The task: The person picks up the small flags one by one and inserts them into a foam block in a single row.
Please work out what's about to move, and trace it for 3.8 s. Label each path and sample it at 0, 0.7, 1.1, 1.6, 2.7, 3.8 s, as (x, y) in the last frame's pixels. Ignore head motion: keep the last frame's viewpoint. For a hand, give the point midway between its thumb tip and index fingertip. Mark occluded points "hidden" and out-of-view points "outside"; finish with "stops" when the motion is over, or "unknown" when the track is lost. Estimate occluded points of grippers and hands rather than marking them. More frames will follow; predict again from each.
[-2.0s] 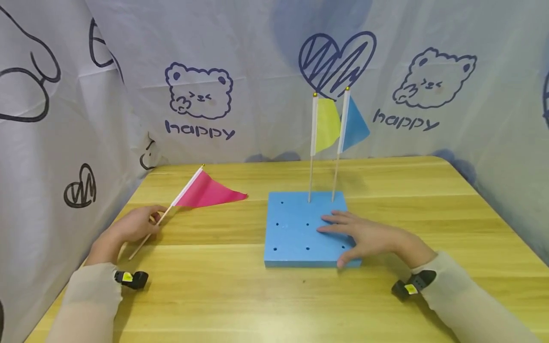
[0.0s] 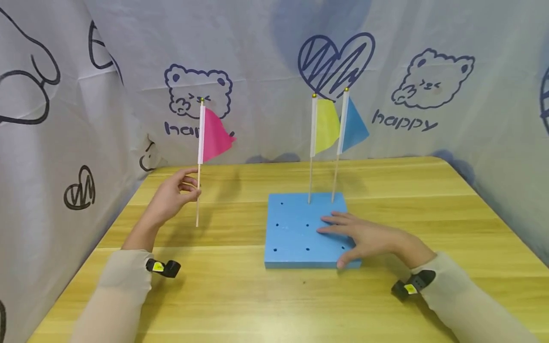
small pink flag on a stick: (207, 146) (234, 133) (245, 130) (258, 126) (277, 132) (285, 144)
left hand: (202, 181) (231, 168) (244, 165) (257, 160) (276, 165) (281, 175)

